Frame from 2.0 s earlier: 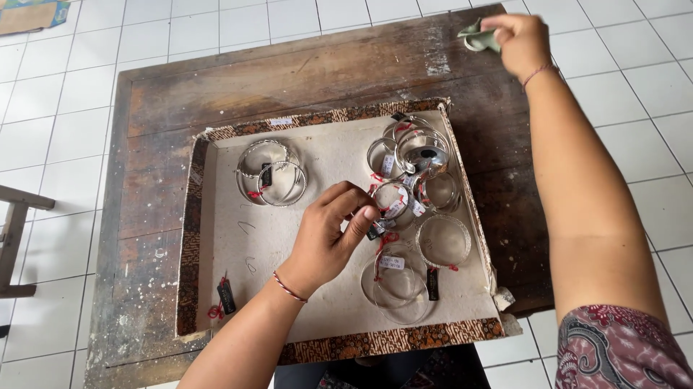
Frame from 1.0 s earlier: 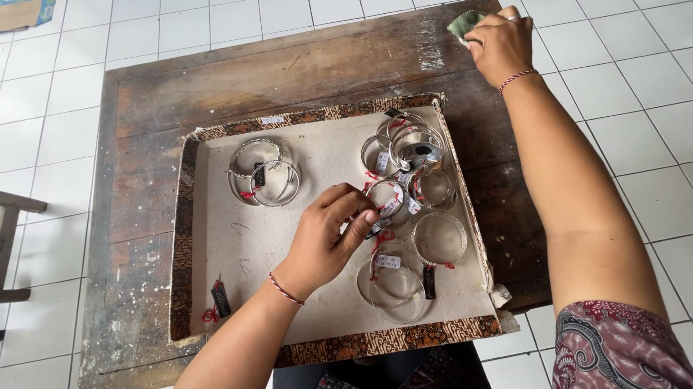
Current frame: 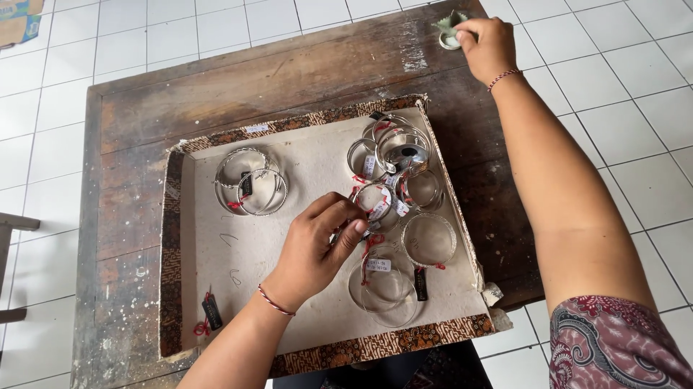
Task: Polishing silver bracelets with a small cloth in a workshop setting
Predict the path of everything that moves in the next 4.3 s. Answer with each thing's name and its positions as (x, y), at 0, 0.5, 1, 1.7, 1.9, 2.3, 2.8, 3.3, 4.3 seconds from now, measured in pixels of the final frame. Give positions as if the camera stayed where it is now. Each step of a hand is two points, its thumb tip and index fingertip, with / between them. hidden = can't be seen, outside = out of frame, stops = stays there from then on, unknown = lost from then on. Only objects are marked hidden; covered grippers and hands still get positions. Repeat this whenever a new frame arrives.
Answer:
green polishing cloth: (452, 25) (459, 14) (500, 9) (441, 86) (444, 85) (470, 66) (480, 61) (464, 77) (406, 138)
left hand: (363, 222)/(363, 223) (363, 223)/(364, 220) (347, 205)/(349, 207) (357, 216)/(370, 212) (367, 223)/(375, 199) (345, 218)/(368, 204) (359, 221)/(364, 213) (392, 252)/(412, 232) (370, 208)/(367, 214)
right hand: (458, 34)/(454, 29) (488, 4)/outside outside (467, 74)/(467, 65) (468, 72)/(472, 70) (497, 46)/(491, 45) (512, 41)/(492, 33) (490, 61)/(489, 46) (420, 149)/(425, 135)

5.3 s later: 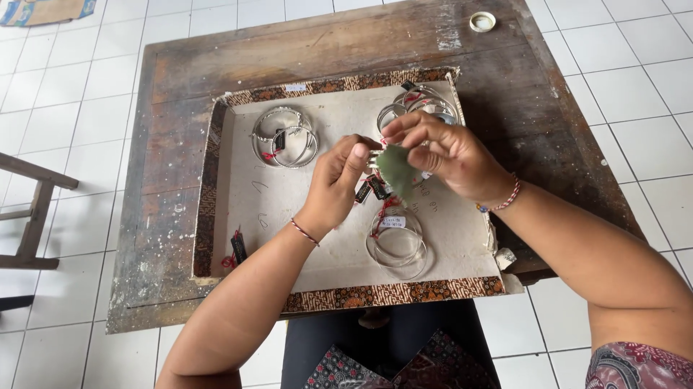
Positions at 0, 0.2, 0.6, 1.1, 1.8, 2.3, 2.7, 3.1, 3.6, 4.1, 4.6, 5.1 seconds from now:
green polishing cloth: (396, 173) (388, 191) (382, 193) (394, 201) (372, 177) (381, 188) (378, 191) (384, 186) (387, 189) (385, 193) (384, 177) (403, 153)
bunch of tagged silver bracelets: (376, 163) (384, 165) (380, 159) (385, 170) (360, 163) (376, 164) (371, 174) (367, 173) (362, 169) (376, 166) (367, 164) (377, 131)
left hand: (364, 145)/(377, 164) (383, 160)/(379, 181) (368, 150)/(369, 181) (381, 156)/(381, 186) (351, 137)/(357, 161) (376, 150)/(363, 180) (370, 147)/(369, 175) (359, 144)/(355, 174) (344, 134)/(367, 142) (380, 155)/(372, 180) (353, 135)/(346, 168) (205, 191)/(202, 197)
right hand: (406, 155)/(402, 158) (388, 176)/(393, 188) (386, 183)/(395, 194) (381, 178)/(382, 189) (367, 164)/(360, 171) (372, 172)/(360, 170) (369, 199)/(364, 185) (374, 198)/(374, 193) (379, 193)/(377, 187) (372, 185)/(366, 191) (380, 177)/(372, 175) (420, 144)/(407, 125)

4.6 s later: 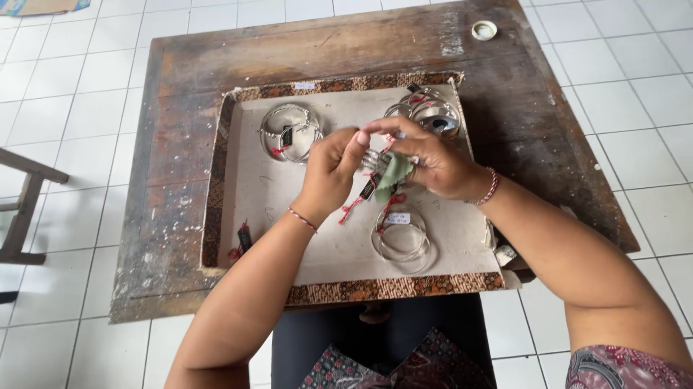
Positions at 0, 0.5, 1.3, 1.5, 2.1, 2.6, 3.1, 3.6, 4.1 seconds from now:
green polishing cloth: (393, 174) (412, 151) (419, 129) (409, 137) (397, 186) (396, 187) (397, 191) (393, 177) (396, 178)
bunch of tagged silver bracelets: (377, 161) (388, 130) (394, 108) (385, 116) (389, 168) (383, 167) (381, 173) (376, 168) (375, 170)
cardboard tray with batik trim: (350, 187) (356, 183) (370, 192) stops
left hand: (365, 133)/(356, 165) (213, 185)/(209, 192) (364, 102)/(375, 93) (343, 112)/(347, 77) (387, 162)/(378, 182) (384, 160)/(371, 185) (373, 154)/(368, 188) (366, 148)/(361, 182) (363, 147)/(369, 173)
right hand: (389, 174)/(381, 173) (428, 144)/(418, 124) (422, 116)/(413, 114) (408, 127)/(400, 132) (393, 178)/(393, 177) (387, 177)/(391, 181) (393, 189)/(380, 188) (393, 177)/(406, 160) (385, 171)/(396, 183)

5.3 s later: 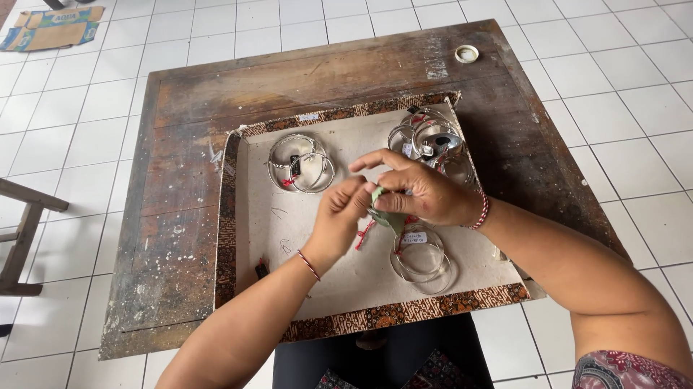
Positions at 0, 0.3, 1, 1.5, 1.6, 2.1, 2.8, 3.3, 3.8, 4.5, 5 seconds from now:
green polishing cloth: (388, 214) (385, 209) (387, 208) (379, 201) (379, 202) (383, 206) (382, 207) (381, 202) (375, 200) (378, 218) (368, 208)
bunch of tagged silver bracelets: (372, 199) (363, 199) (367, 199) (357, 196) (356, 198) (360, 203) (359, 205) (371, 206) (365, 201) (375, 193) (361, 192)
left hand: (374, 183)/(366, 208) (350, 171)/(349, 200) (348, 174)/(361, 179) (337, 163)/(348, 170) (337, 163)/(349, 170) (344, 168)/(350, 188) (344, 170)/(340, 200) (373, 179)/(361, 206) (374, 173)/(367, 212) (374, 182)/(359, 215) (346, 166)/(357, 193)
right hand: (373, 202)/(390, 212) (373, 207)/(388, 209) (378, 211)/(390, 208) (377, 217)/(378, 206) (377, 220)/(378, 208) (375, 223)/(379, 209) (377, 223)/(376, 206) (376, 212)/(372, 204) (373, 204)/(378, 205) (374, 217)/(369, 211) (370, 206)/(377, 211)

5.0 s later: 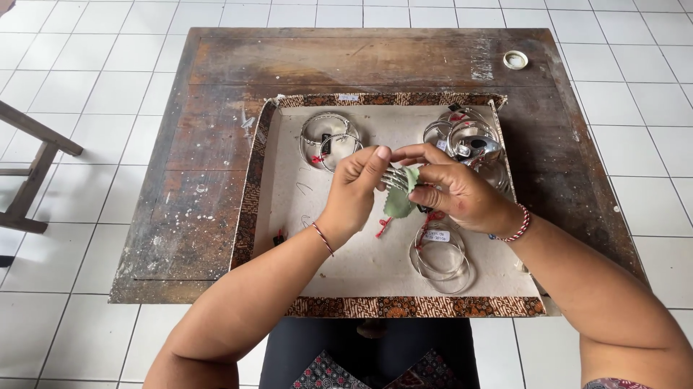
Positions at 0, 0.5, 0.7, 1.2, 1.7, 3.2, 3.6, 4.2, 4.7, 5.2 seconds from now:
green polishing cloth: (401, 194) (400, 199) (403, 201) (401, 199) (401, 202) (410, 197) (406, 193) (421, 178) stops
left hand: (383, 149)/(389, 178) (392, 155)/(383, 185) (403, 164)/(388, 192) (393, 157)/(384, 189) (400, 158)/(390, 188) (378, 147)/(389, 166) (392, 156)/(385, 187) (393, 155)/(408, 149) (392, 154)/(402, 146) (390, 150)/(400, 143)
right hand: (405, 193)/(409, 199) (406, 193)/(402, 200) (408, 191)/(396, 195) (407, 193)/(406, 203) (404, 199)/(412, 209) (410, 207)/(396, 184) (407, 194)/(413, 199) (424, 160)/(430, 181) (418, 164)/(420, 183) (420, 166)/(416, 182)

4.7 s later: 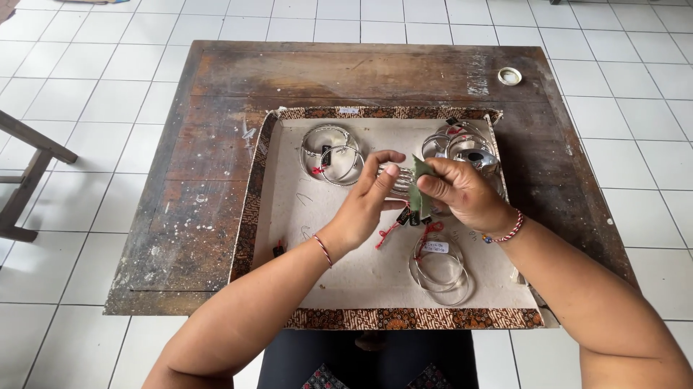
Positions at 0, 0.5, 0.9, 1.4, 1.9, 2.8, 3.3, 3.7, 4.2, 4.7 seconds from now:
green polishing cloth: (421, 188) (420, 186) (423, 185) (424, 182) (423, 185) (421, 191) (417, 194) (418, 191) (408, 213) (413, 202)
bunch of tagged silver bracelets: (404, 183) (398, 181) (404, 183) (405, 181) (404, 182) (404, 184) (400, 185) (401, 182) (383, 216) (386, 199)
left hand: (395, 167)/(403, 159) (392, 162)/(402, 155) (401, 170)/(410, 164) (395, 165)/(406, 163) (395, 167)/(407, 166) (395, 169)/(404, 169) (391, 166)/(399, 166) (393, 167)/(400, 166) (369, 156)/(350, 115) (378, 157)/(377, 141)
right hand: (419, 177)/(421, 195) (421, 179)/(417, 194) (425, 169)/(416, 188) (420, 175)/(422, 185) (421, 172)/(427, 193) (418, 180)/(426, 196) (415, 185)/(420, 199) (415, 182)/(421, 197) (400, 213)/(410, 226) (408, 194)/(415, 209)

